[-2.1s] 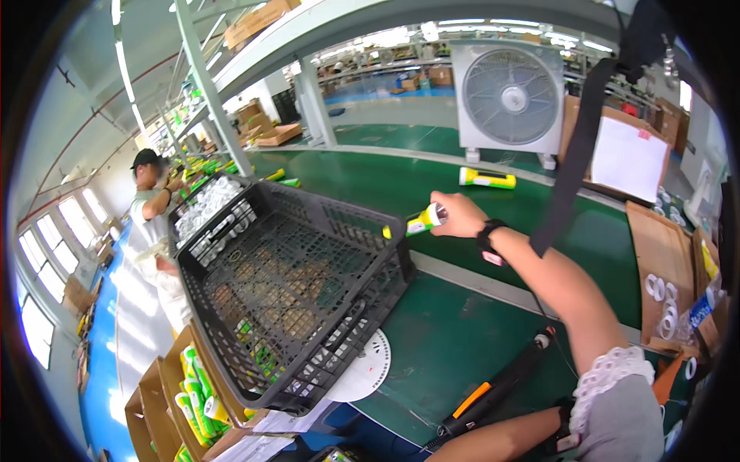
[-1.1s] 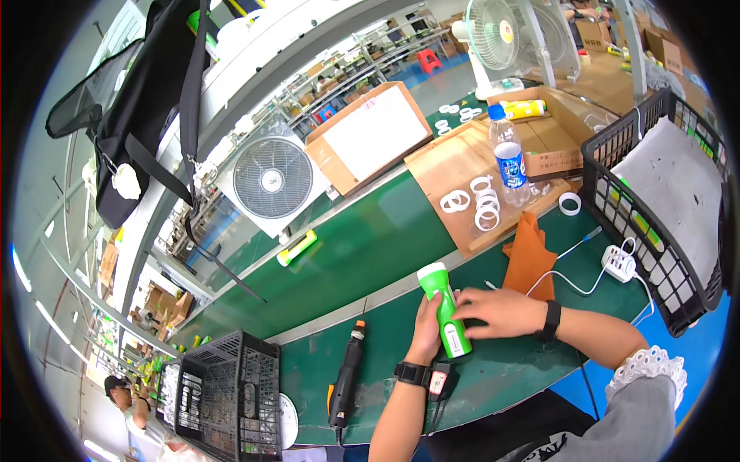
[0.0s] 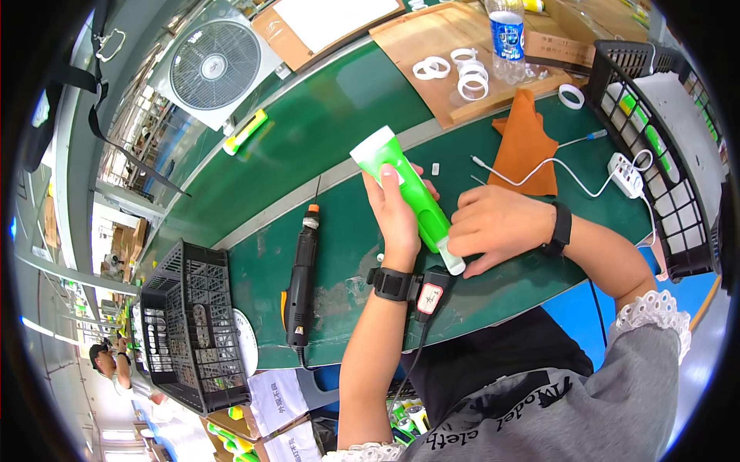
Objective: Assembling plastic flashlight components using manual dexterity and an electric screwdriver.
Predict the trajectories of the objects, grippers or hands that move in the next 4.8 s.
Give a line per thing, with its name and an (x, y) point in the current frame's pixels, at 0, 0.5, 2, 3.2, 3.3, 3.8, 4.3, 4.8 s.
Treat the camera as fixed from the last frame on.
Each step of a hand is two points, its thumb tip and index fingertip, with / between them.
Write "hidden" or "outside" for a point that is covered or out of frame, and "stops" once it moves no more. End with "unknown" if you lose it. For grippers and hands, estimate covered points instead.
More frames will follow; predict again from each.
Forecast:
green and yellow flashlight: (407, 196) (417, 189) (437, 188) (400, 191) (403, 187) (404, 153) (667, 69) hidden
white charging cable: (546, 161) (546, 161) (574, 173) (561, 169) stops
left hand: (387, 167)/(395, 157) (408, 170)/(399, 149) (458, 194)/(416, 153) (378, 172)/(408, 161) (376, 171)/(414, 166) (427, 179)/(383, 145) (400, 165)/(402, 159) (418, 172)/(405, 149)
right hand: (472, 270)/(461, 251) (466, 264)/(457, 231) (460, 176)/(458, 166) (468, 179)/(462, 172) (457, 210)/(439, 212) (458, 194)/(463, 171) (665, 97)/(673, 95) (670, 122)/(665, 103)

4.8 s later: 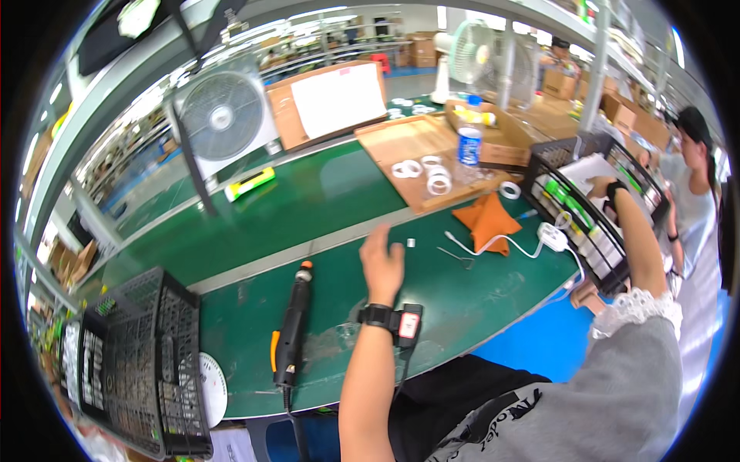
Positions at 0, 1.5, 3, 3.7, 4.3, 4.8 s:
green and yellow flashlight: (250, 184) (280, 186) (400, 246) (413, 242) (409, 243) (422, 248)
left hand: (398, 245)/(390, 227) (429, 264)/(423, 259) (387, 236)/(390, 240) (403, 233)/(394, 227) (406, 239)/(396, 227) (433, 259)/(401, 225)
right hand: (593, 194)/(589, 181) (299, 194)/(304, 188) (422, 302)/(417, 284) (432, 293)/(430, 269) (442, 235)/(441, 220) (438, 236)/(440, 232)

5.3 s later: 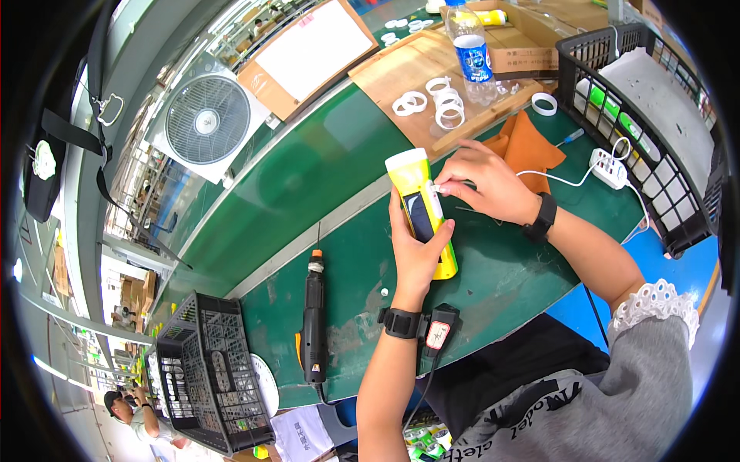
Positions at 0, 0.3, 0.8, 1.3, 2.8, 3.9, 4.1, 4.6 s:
green and yellow flashlight: (423, 214) (426, 212) (376, 230) (413, 403) (338, 337) (336, 328) stops
black electric screwdriver: (313, 318) (313, 318) (313, 318) (307, 324) (242, 245) (222, 289) (222, 295) (228, 296)
white charging cable: (540, 173) (540, 174) (514, 209) stops
left hand: (447, 222)/(396, 183) (463, 231)/(402, 180) (411, 248)/(345, 206) (440, 413)/(393, 393) (358, 344)/(331, 340) (348, 323)/(335, 336) (348, 325)/(336, 336) (344, 326)/(329, 335)
right hand: (446, 188)/(450, 183) (449, 188)/(452, 182) (464, 164)/(460, 156) (327, 334)/(286, 333) (228, 211)/(206, 256) (236, 340)/(202, 312) (235, 354)/(200, 307) (241, 348)/(204, 309)

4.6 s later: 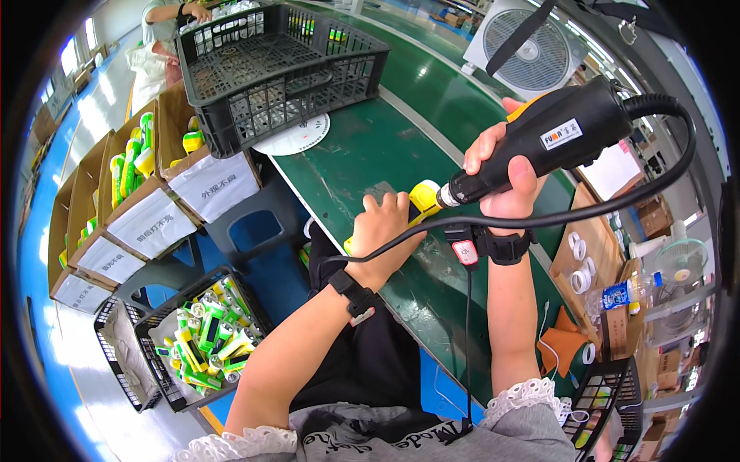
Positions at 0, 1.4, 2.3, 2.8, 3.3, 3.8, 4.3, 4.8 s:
black electric screwdriver: (538, 141) (530, 130) (529, 140) (528, 134) (520, 135) (525, 144) (531, 137) (536, 140)
right hand: (510, 156)/(503, 99) (511, 141)/(500, 95) (531, 151)/(510, 81) (531, 112)/(516, 86) (508, 126)/(500, 93) (535, 146)/(508, 99) (532, 132)/(516, 98) (528, 129)/(520, 98)

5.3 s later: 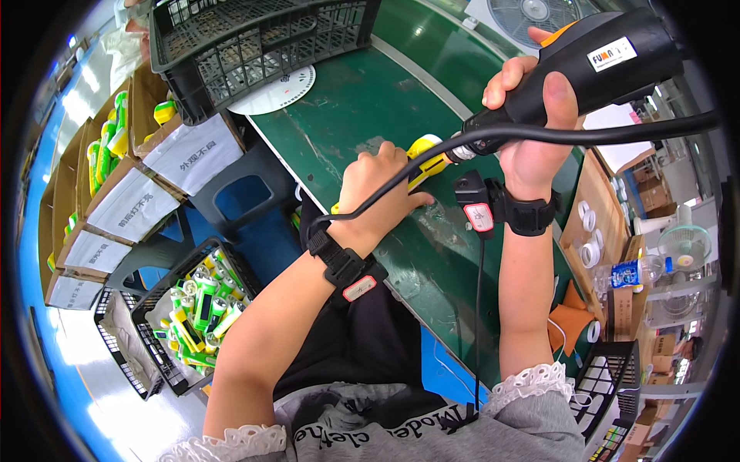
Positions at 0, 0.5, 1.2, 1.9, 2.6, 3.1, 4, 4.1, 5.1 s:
green and yellow flashlight: (408, 169) (409, 168) (408, 169) (401, 164) (401, 165) (403, 168) (402, 168) (402, 168) (397, 257)
black electric screwdriver: (567, 84) (567, 85) (567, 86) (552, 79) (563, 86) (569, 84) (543, 53) (542, 51) (550, 118)
left hand: (419, 192)/(398, 171) (422, 183)/(396, 173) (414, 190)/(405, 151) (410, 190)/(402, 146) (413, 189)/(400, 148) (413, 190)/(406, 147) (408, 196)/(399, 149) (408, 196)/(399, 149) (416, 261)/(402, 227)
right hand: (560, 81)/(531, 33) (542, 80)/(528, 25) (541, 85)/(537, 25) (513, 93)/(509, 30) (632, 118)/(545, 37) (583, 84)/(536, 48) (547, 41)/(504, 24) (544, 40)/(502, 23) (528, 160)/(549, 47)

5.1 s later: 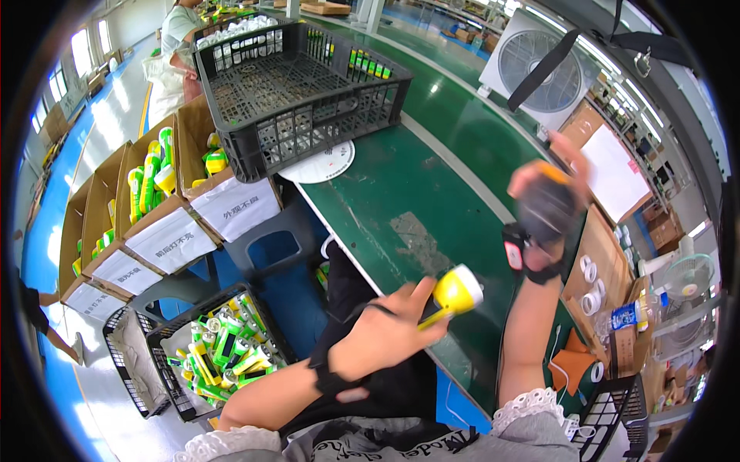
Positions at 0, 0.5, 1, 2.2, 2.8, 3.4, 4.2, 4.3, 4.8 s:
green and yellow flashlight: (425, 310) (356, 319) (368, 312) (544, 279) (538, 287) (542, 284) (548, 370) (569, 370) hidden
black electric screwdriver: (546, 202) (415, 209) (415, 199) stops
left hand: (441, 313)/(430, 285) (346, 303)/(370, 288) (380, 329)/(377, 280) (548, 279)/(547, 261) (546, 288)/(545, 271) (539, 263)/(548, 277) (545, 297)/(553, 287) (543, 282)/(548, 277) (533, 265)/(538, 273)
right hand: (526, 239)/(548, 143) (402, 217)/(402, 185) (433, 224)/(428, 193) (515, 335)/(556, 290) (509, 341)/(557, 290) (518, 340)/(561, 294) (557, 330)/(583, 316) (568, 337)/(592, 323) (590, 448)/(595, 451)

